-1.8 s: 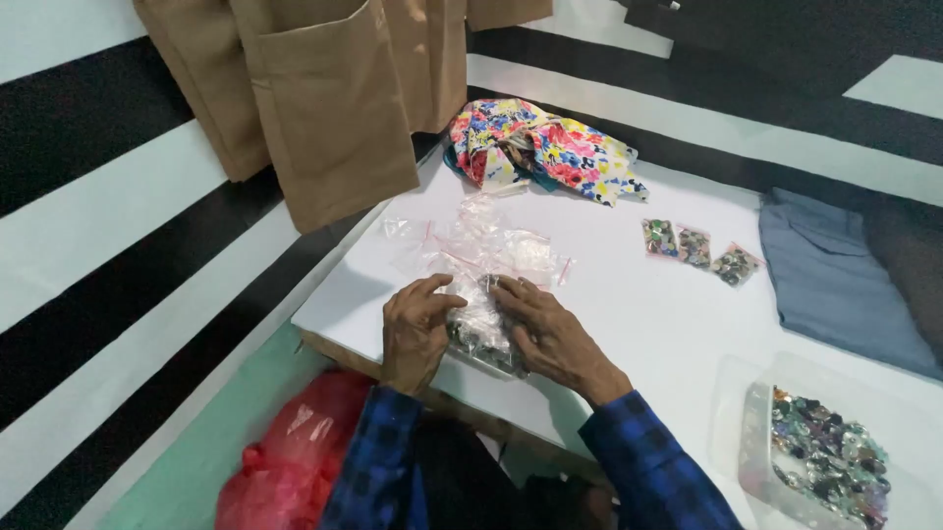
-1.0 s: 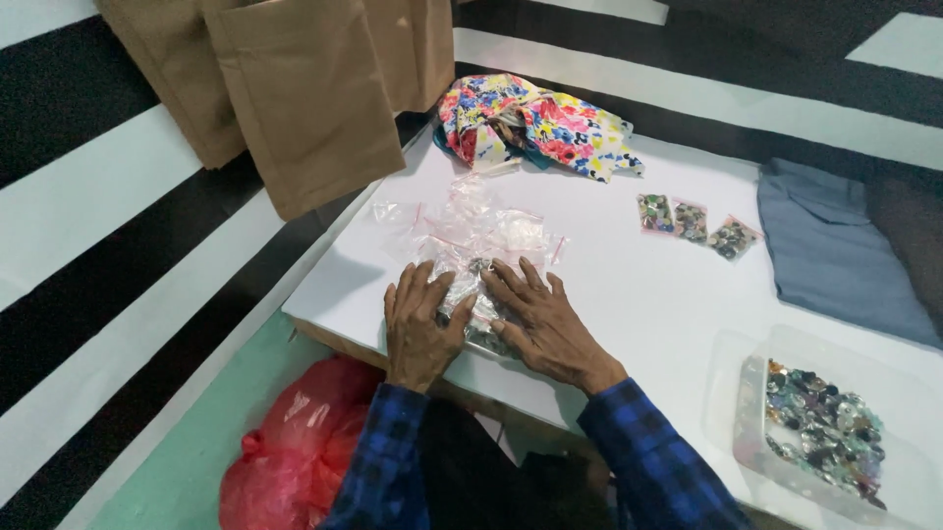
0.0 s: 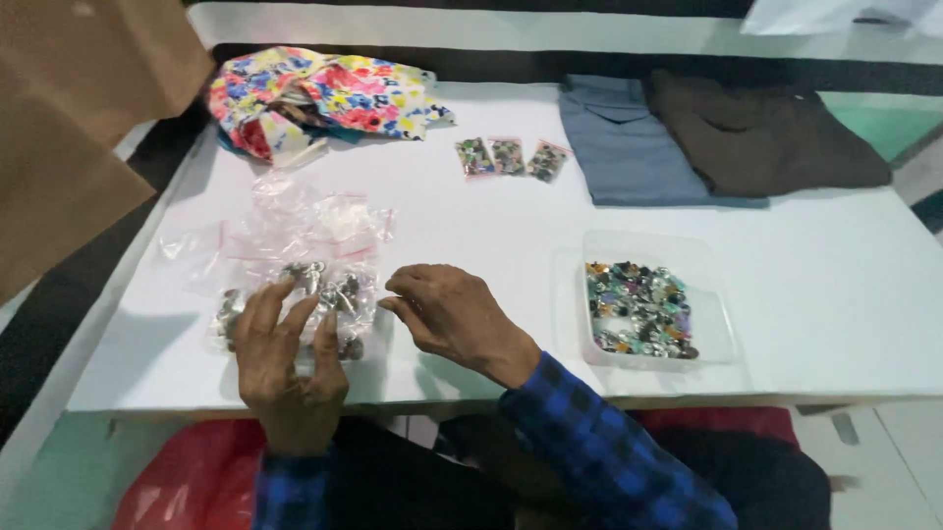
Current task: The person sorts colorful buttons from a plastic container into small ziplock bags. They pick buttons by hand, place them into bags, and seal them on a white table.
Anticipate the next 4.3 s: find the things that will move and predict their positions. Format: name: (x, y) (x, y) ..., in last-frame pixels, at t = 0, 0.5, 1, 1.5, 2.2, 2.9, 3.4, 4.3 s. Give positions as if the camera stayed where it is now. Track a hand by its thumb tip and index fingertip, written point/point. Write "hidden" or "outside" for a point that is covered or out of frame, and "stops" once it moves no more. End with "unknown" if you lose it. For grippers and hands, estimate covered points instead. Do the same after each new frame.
left hand: (323, 312)/(314, 301) (618, 299)/(625, 294) (593, 304)/(627, 267) (629, 293)/(629, 266) (628, 280)/(634, 274) (605, 301)/(631, 281) (613, 299)/(630, 288) (637, 295)/(643, 288)
right hand: (386, 303)/(390, 292) (675, 278)/(657, 273) (630, 277)/(616, 271) (648, 280)/(630, 277) (674, 289)/(659, 286) (662, 309)/(643, 284) (669, 286)/(656, 279) (657, 298)/(641, 285)

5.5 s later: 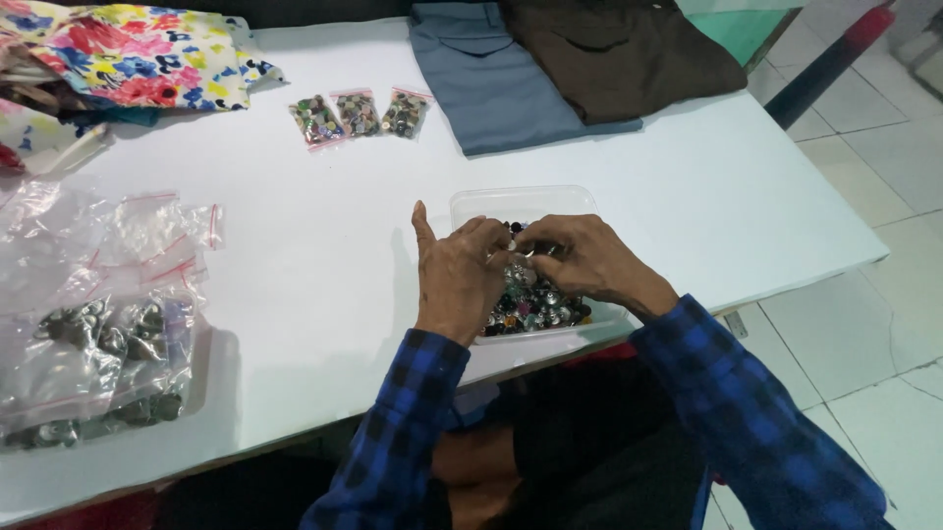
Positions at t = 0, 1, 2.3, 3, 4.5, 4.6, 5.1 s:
round dark green button: hidden (513, 246) (353, 293) (338, 302) (332, 309) stops
round dark shiny button: hidden (524, 246) (369, 290) (348, 297) stops
left hand: (505, 256)/(507, 246) (518, 258)/(519, 245) (343, 308)/(340, 288) (326, 316)/(323, 302) (479, 257)/(494, 241) (479, 258)/(495, 242) (502, 273)/(506, 258)
right hand: (529, 262)/(513, 240) (536, 256)/(521, 239) (357, 310)/(346, 296) (338, 307)/(336, 294) (536, 256)/(525, 255) (536, 258)/(524, 260) (516, 258)/(499, 239)

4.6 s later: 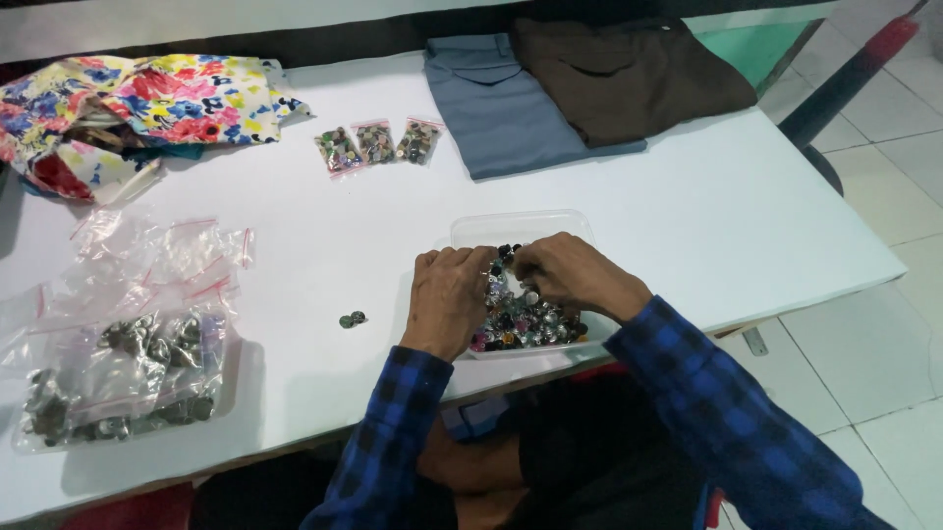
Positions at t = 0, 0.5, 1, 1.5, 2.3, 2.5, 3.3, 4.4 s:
round dark green button: hidden hidden hidden (498, 269) (338, 348) (333, 336) (334, 339) (348, 337)
left hand: (479, 278)/(493, 263) (499, 292)/(503, 277) (488, 282)/(497, 266) (490, 281)/(497, 267) (333, 356)/(329, 351) (329, 347)/(324, 335) (332, 353)/(322, 333) (480, 284)/(498, 279)
right hand: (532, 278)/(521, 279) (510, 278)/(497, 260) (521, 288)/(508, 283) (511, 277)/(502, 270) (354, 351)/(352, 347) (345, 339)/(343, 331) (352, 339)/(354, 322) (537, 290)/(523, 281)

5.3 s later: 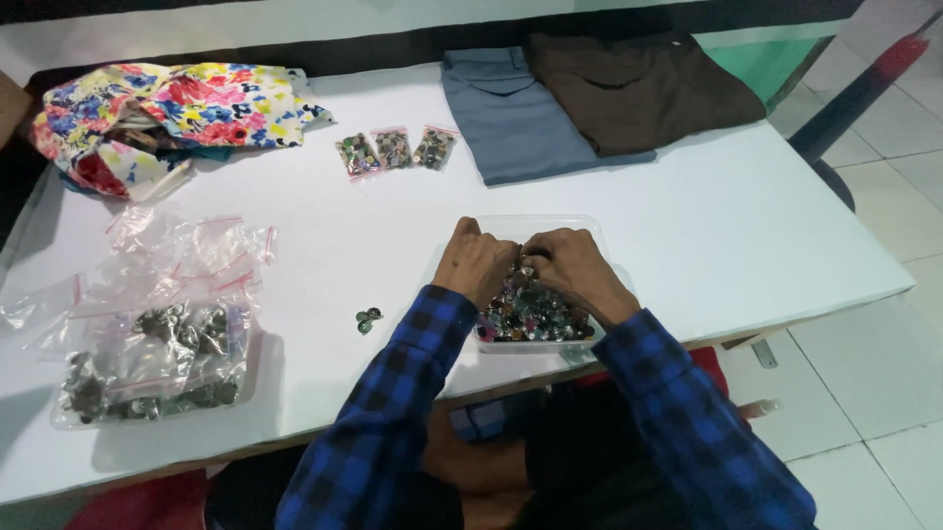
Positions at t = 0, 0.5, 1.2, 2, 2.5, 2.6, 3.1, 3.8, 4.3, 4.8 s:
round dark green button: hidden hidden hidden (350, 328) (359, 326) (357, 324) (353, 323) (371, 337) (370, 339) (365, 342)
round dark shiny button: hidden hidden hidden (381, 354) (362, 334) (361, 333) (362, 328) (371, 342) stops
left hand: (493, 268)/(501, 268) (515, 254)/(516, 253) (518, 259)/(518, 258) (331, 332)/(335, 331) (340, 336)/(344, 331) (338, 336)/(340, 327) (338, 337)/(341, 313) (361, 351)/(357, 336) stops
right hand: (528, 258)/(520, 249) (533, 255)/(522, 243) (533, 260)/(521, 251) (392, 356)/(380, 348) (369, 336)/(365, 318) (369, 336)/(367, 315) (357, 336)/(366, 304) (375, 349)/(374, 324) stops

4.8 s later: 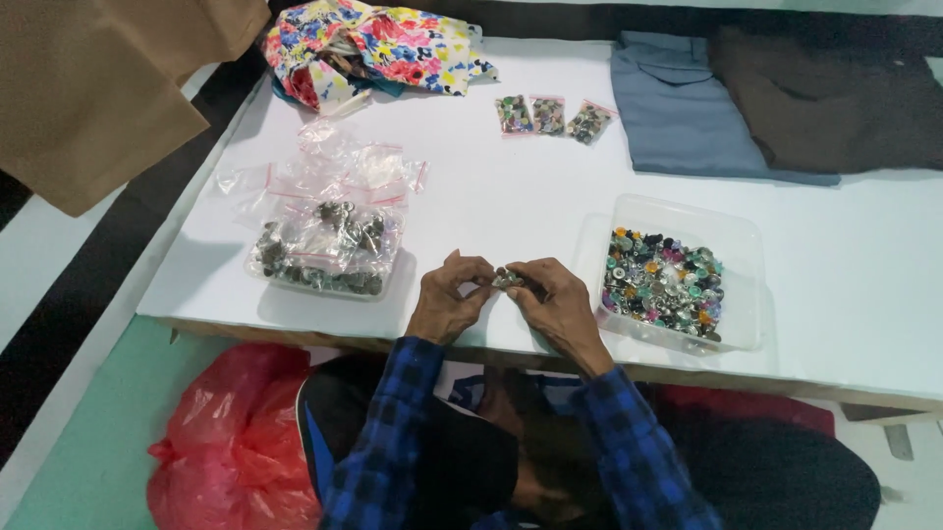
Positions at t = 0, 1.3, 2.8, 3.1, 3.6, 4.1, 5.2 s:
round dark green button: hidden hidden hidden hidden hidden (644, 242) (489, 304)
round dark shiny button: hidden hidden hidden hidden hidden (657, 239) (516, 300)
left hand: (495, 286)/(500, 273) (508, 282)/(504, 260) (637, 248)/(651, 246) (634, 247)/(651, 245) (630, 250)/(643, 251) (633, 242)/(642, 241) (493, 315)/(484, 290)
right hand: (512, 289)/(510, 265) (615, 308)/(617, 286) (695, 284)/(671, 279) (680, 252)/(652, 243) (664, 240)/(655, 238) (662, 240)/(652, 228) (515, 314)/(520, 298)

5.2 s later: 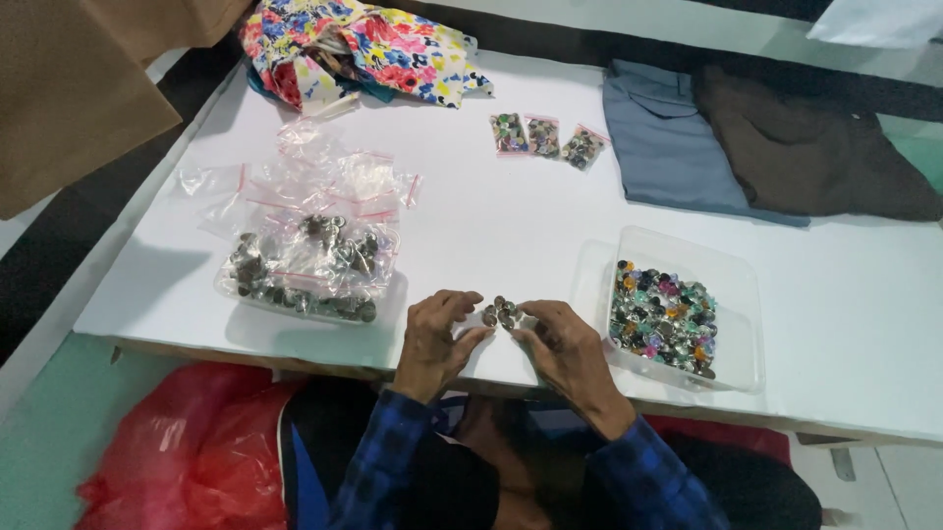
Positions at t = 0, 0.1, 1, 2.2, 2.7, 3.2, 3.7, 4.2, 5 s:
small clear ziplock bag: (396, 188) (396, 188) (396, 188) (433, 221) (440, 218) (467, 225) (482, 208) (481, 207) (526, 299)
crumpled clear ziplock bag: (367, 177) (367, 177) (367, 177) (397, 189) stops
left hand: (492, 330)/(484, 304) (495, 328)/(487, 303) (468, 290)/(474, 268) (458, 290)/(459, 253) (458, 272)/(442, 238) (457, 262)/(437, 233) (503, 242)/(467, 206) (499, 221)/(475, 225) (533, 279)/(538, 291)
right hand: (515, 330)/(521, 313) (513, 330)/(518, 309) (533, 269)/(521, 268) (474, 236)/(454, 219) (469, 229)/(469, 231) (497, 218)/(491, 218) (509, 228)/(506, 239) (517, 234)/(507, 232) (536, 304)/(536, 249)

